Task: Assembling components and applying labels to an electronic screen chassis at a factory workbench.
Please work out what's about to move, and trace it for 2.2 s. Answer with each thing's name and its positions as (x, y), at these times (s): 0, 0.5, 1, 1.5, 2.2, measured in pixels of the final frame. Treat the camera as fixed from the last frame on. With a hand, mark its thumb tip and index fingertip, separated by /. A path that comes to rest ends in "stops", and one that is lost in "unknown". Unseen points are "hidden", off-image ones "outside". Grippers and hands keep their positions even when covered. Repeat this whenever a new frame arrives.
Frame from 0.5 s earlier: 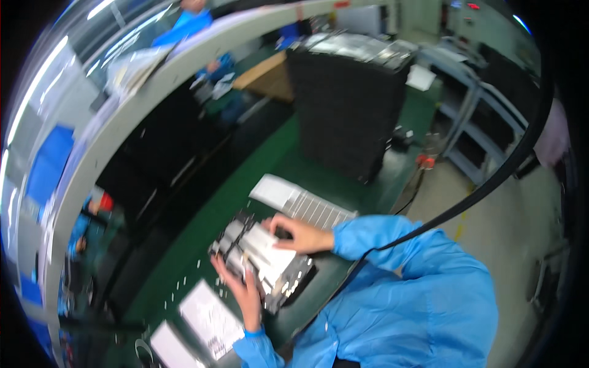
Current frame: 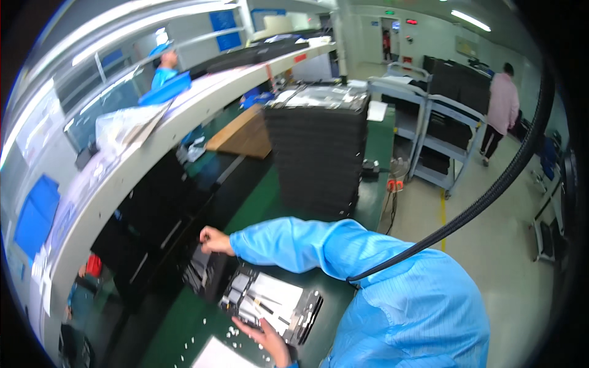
screen chassis with flex cables: (206, 270) (192, 282) stops
black tweezers: hidden (201, 228) (299, 240) (299, 219) (343, 272)
left hand: (263, 320)/(234, 318) (269, 310)/(239, 310) (257, 313)/(227, 313) (219, 355)/(212, 332) (335, 303)/(301, 291)
right hand: (202, 252)/(201, 239) (197, 234)/(195, 230) (299, 249)/(291, 245) (297, 216)/(286, 224) (335, 267)/(330, 288)

